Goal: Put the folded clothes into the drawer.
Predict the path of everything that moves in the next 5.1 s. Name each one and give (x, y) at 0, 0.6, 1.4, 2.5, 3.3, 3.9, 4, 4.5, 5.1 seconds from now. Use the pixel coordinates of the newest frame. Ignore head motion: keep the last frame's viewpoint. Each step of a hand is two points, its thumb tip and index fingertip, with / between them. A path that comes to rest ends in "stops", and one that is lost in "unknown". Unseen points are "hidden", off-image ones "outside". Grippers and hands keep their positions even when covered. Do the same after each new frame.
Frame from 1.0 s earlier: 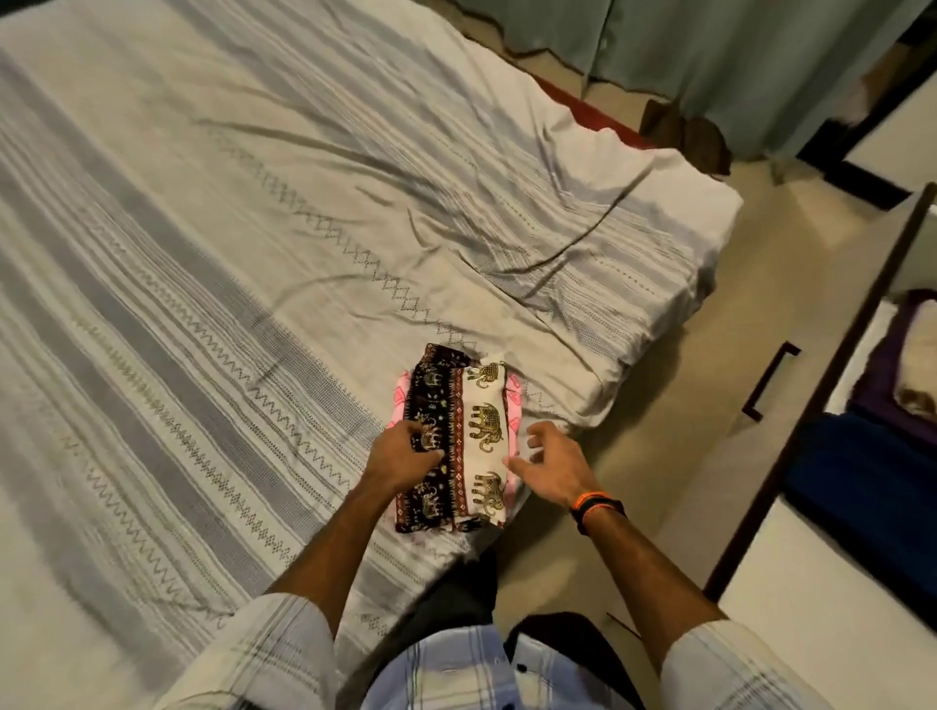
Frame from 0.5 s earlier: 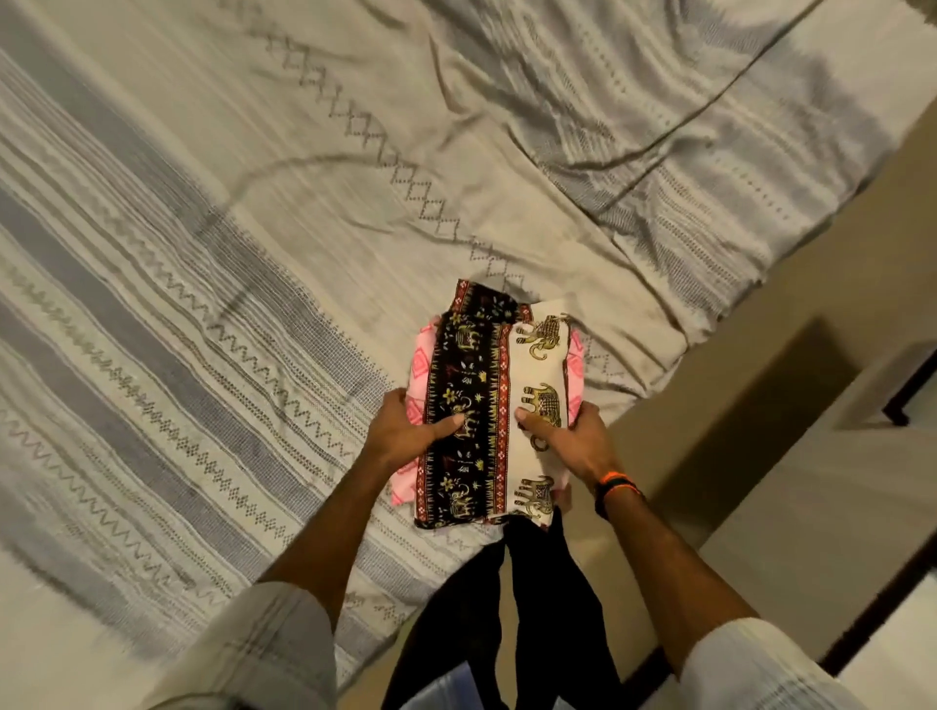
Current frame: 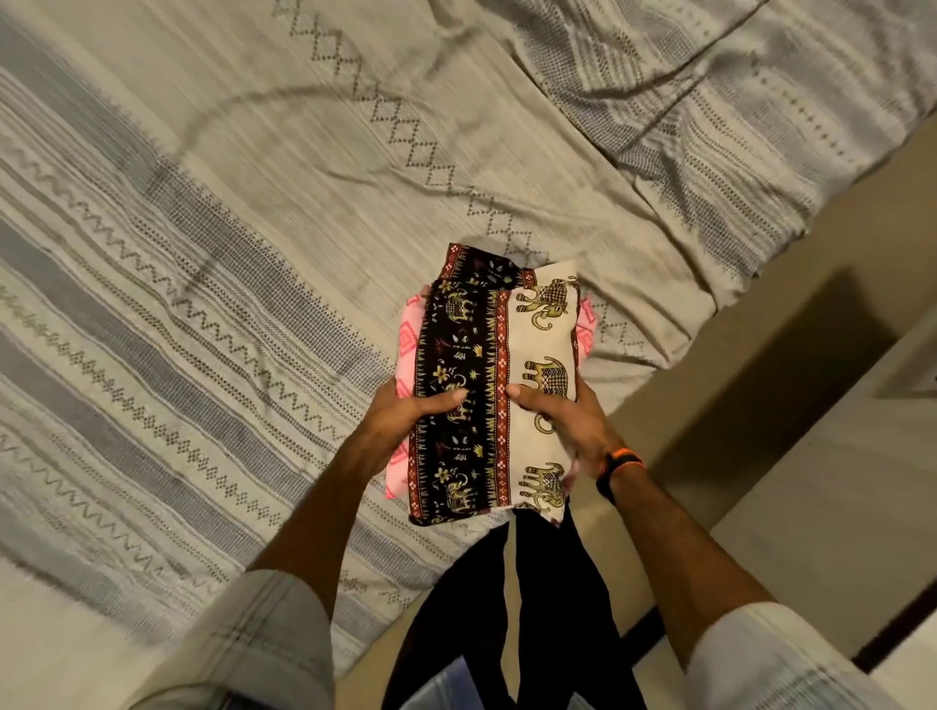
folded elephant-print and pink clothes stack: (490, 386) (600, 441) outside outside (926, 642) (930, 644) outside stops
left hand: (466, 402)/(450, 377) (587, 462)/(547, 401) outside outside outside outside outside outside outside
right hand: (508, 397)/(519, 369) (654, 466)/(654, 418) outside outside outside/(910, 677) outside outside outside outside

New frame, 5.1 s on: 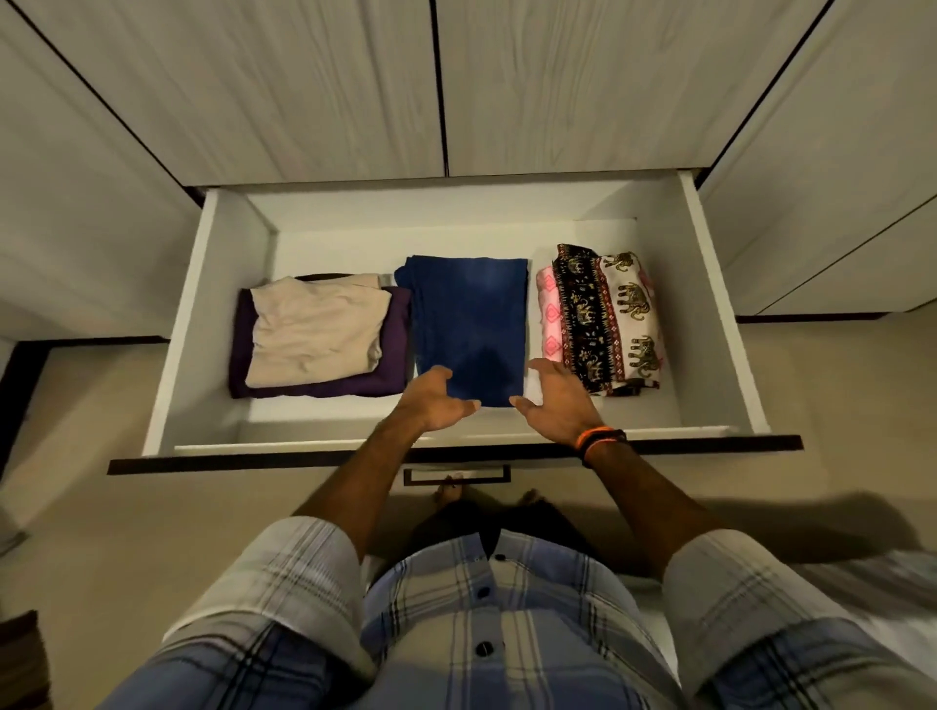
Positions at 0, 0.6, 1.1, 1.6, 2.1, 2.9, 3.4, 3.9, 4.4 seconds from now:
wide white drawer with black handle: (457, 329) (454, 336) (454, 327) (454, 300) (454, 276) (454, 244) stops
left hand: (480, 402)/(451, 376) (452, 520)/(431, 441) (450, 533)/(433, 441) (450, 454)/(434, 372) (449, 371)/(434, 298) (452, 247)/(408, 193) unknown
right hand: (514, 399)/(532, 364) (503, 493)/(506, 438) (499, 522)/(506, 441) (504, 447)/(502, 370) (498, 362)/(498, 293) (479, 235)/(507, 192) (478, 201)/(485, 194) (477, 189)/(481, 170) (474, 187)/(479, 178)

